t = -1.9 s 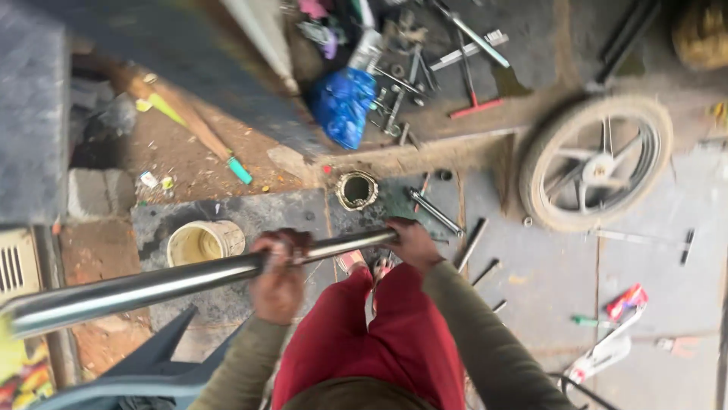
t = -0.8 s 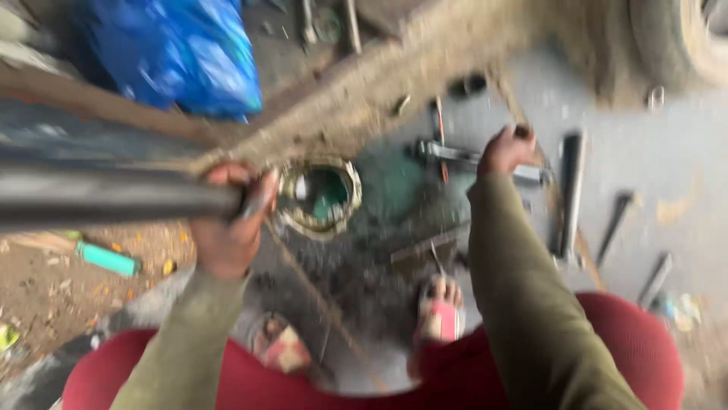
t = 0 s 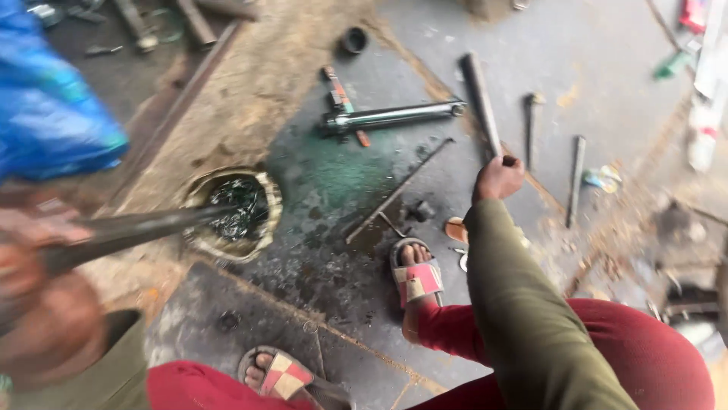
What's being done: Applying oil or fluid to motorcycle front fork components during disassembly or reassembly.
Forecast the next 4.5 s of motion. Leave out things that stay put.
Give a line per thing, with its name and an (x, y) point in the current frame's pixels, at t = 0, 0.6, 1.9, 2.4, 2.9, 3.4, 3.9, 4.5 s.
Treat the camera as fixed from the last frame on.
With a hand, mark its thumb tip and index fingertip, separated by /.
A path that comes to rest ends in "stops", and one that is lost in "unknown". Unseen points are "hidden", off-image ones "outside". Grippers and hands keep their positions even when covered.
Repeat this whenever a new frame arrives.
chrome fork tube: (97, 237) (35, 239) (122, 262) (97, 288) (67, 323) (54, 295) (120, 283) (78, 318)
cream plastic squeeze bottle: (460, 231) (454, 226) (351, 159) (399, 136) (411, 189) (410, 195) (355, 179) (392, 190)
left hand: (193, 193)/(167, 186) (217, 197)/(204, 205) (117, 286)/(124, 280) (120, 317)/(94, 304) (85, 303)/(59, 286) (119, 295)/(15, 232) (82, 287)/(77, 282) (95, 289)/(8, 239)
right hand: (500, 156)/(503, 157) (445, 198)/(447, 209) unknown

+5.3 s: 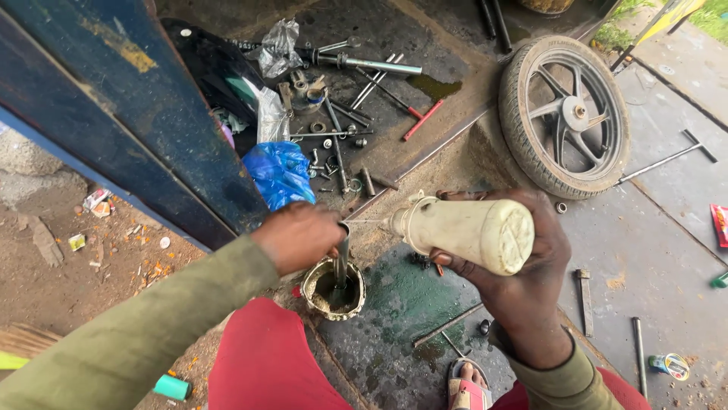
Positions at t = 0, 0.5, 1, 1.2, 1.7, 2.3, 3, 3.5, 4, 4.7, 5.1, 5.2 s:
chrome fork tube: (342, 248) (357, 233) (357, 237) (358, 236) (365, 241) (350, 259) (340, 232) (358, 221) (355, 229) (359, 241) (348, 219) (349, 224)
cream plastic squeeze bottle: (466, 231) (474, 245) (471, 257) (470, 259) (468, 254) (467, 232) (463, 232) (448, 233) (437, 228) (418, 232) stops
left hand: (332, 248)/(323, 242) (367, 244)/(354, 213) (363, 250)/(373, 216) (367, 254)/(367, 216) (376, 260)/(362, 227) (342, 257)/(342, 252) (367, 233)/(354, 224) (380, 223)/(366, 206) (366, 243)/(357, 227) (365, 260)/(357, 252) (360, 225)/(353, 208) (357, 239)/(352, 227)
right hand: (433, 254)/(479, 207) (441, 268)/(488, 220) (439, 271)/(488, 223) (435, 276)/(481, 225) (432, 271)/(479, 222) (435, 258)/(480, 207) (431, 255)/(483, 208) (411, 249)/(457, 213) (406, 239)/(448, 206) (397, 245)/(427, 215) (390, 242)/(419, 209) (391, 240)/(421, 208)

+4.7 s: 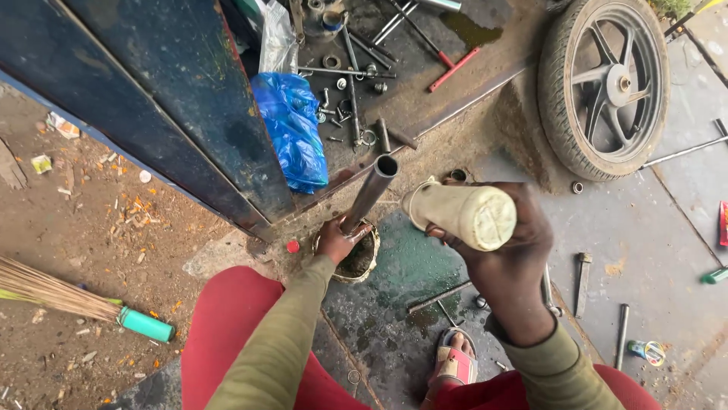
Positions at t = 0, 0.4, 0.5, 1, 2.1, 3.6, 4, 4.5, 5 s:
chrome fork tube: (364, 203) (359, 179) (357, 184) (361, 178) (379, 207) (362, 224) (356, 213) (357, 220) (339, 230)
cream plastic squeeze bottle: (461, 213) (464, 205) (460, 207) (518, 200) (545, 208) (514, 203) (520, 241) (523, 250) (488, 233)
left hand: (369, 224)/(361, 214) (372, 188)/(365, 167) (364, 201)/(360, 187) (400, 164)/(387, 140) (400, 196)/(401, 160) (368, 215)/(362, 211) (369, 218)/(354, 170) (358, 235)/(360, 177) (345, 247)/(320, 235)
right hand: (432, 225)/(475, 194) (425, 221)/(466, 186) (426, 217)/(468, 184) (464, 215)/(522, 177) (494, 212)/(569, 183) (471, 226)/(541, 179) (473, 251)/(544, 208) (472, 267)/(543, 220) (458, 254)/(506, 196)

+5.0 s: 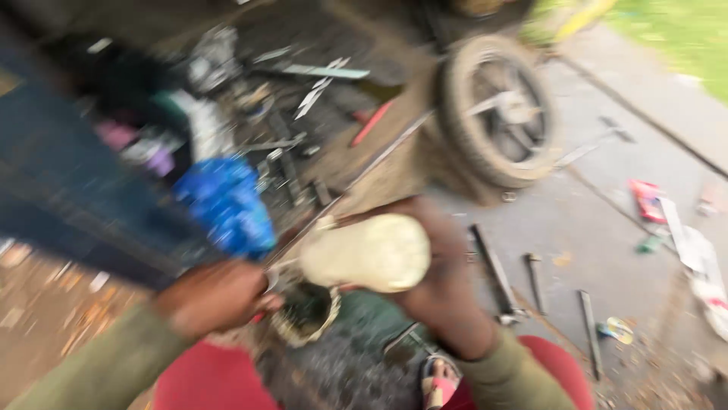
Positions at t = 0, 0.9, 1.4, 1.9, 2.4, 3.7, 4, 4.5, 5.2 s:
chrome fork tube: (276, 285) (291, 264) (302, 264) (305, 262) (303, 263) (315, 255) (328, 253) (316, 242) (291, 212)
cream plastic squeeze bottle: (364, 254) (365, 222) (396, 212) (383, 218) (375, 234) (367, 248) (383, 217) (387, 237) (361, 257)
left hand: (284, 299)/(261, 294) (305, 265)/(298, 241) (312, 276)/(306, 237) (310, 273)/(305, 240) (317, 271)/(297, 243) (334, 261)/(303, 243) (334, 263)/(323, 230) (321, 275)/(315, 260) (315, 246)/(311, 235)
right hand: (345, 278)/(370, 223) (350, 250)/(375, 201) (372, 235)/(402, 196) (361, 240)/(395, 198) (355, 246)/(386, 211) (346, 256)/(365, 223) (357, 243)/(383, 211) (365, 251)/(398, 224) (339, 269)/(364, 246)

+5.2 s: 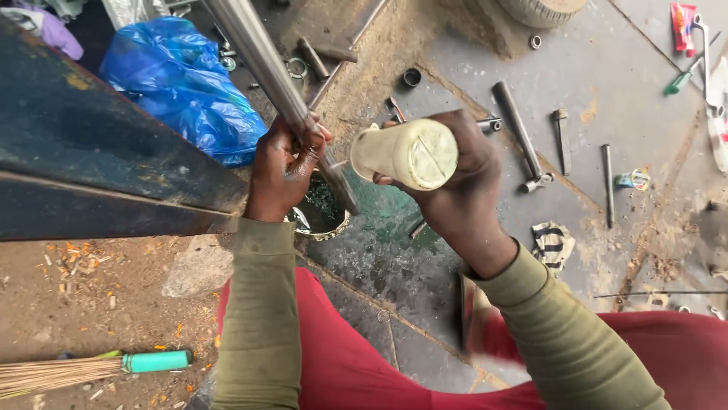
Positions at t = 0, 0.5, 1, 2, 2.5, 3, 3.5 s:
chrome fork tube: (282, 97) (271, 102) (269, 95) (234, 301) (347, 214) (363, 171) (333, 185)
cream plastic squeeze bottle: (405, 154) (399, 156) (419, 152) (426, 91) (556, 59) (562, 64) (421, 127)
left hand: (324, 142)/(317, 128) (298, 125)/(295, 108) (305, 113)/(293, 88) (129, 387)/(153, 363) (277, 244)/(288, 247) (308, 195)/(319, 189) (311, 201)/(314, 199)
right hand: (374, 175)/(408, 137) (376, 177)/(400, 143) (407, 177)/(421, 141) (436, 83)/(426, 80) (577, 50)/(561, 29) (598, 58)/(548, 36) (440, 120)/(413, 101)

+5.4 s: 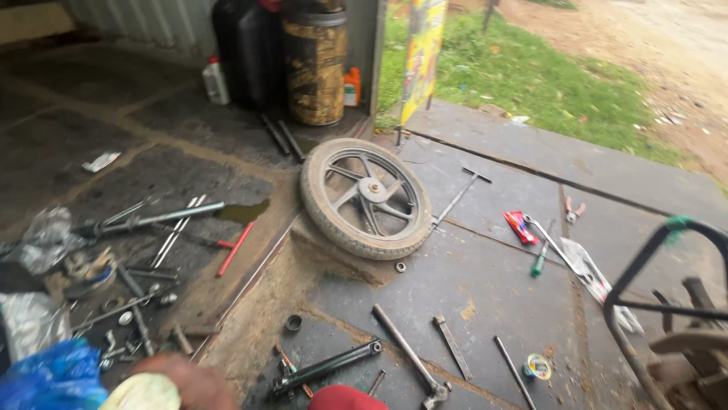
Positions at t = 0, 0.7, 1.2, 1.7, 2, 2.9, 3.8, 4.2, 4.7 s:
cream plastic squeeze bottle: (139, 396) (136, 397) (152, 382) (172, 364) (158, 374) (139, 385) (148, 409) (153, 380) outside
right hand: (152, 389)/(153, 362) outside/(142, 364) outside/(146, 373) (149, 397)/(178, 330) outside/(161, 335) outside/(143, 342) outside/(146, 364) outside/(158, 345) outside/(120, 381)

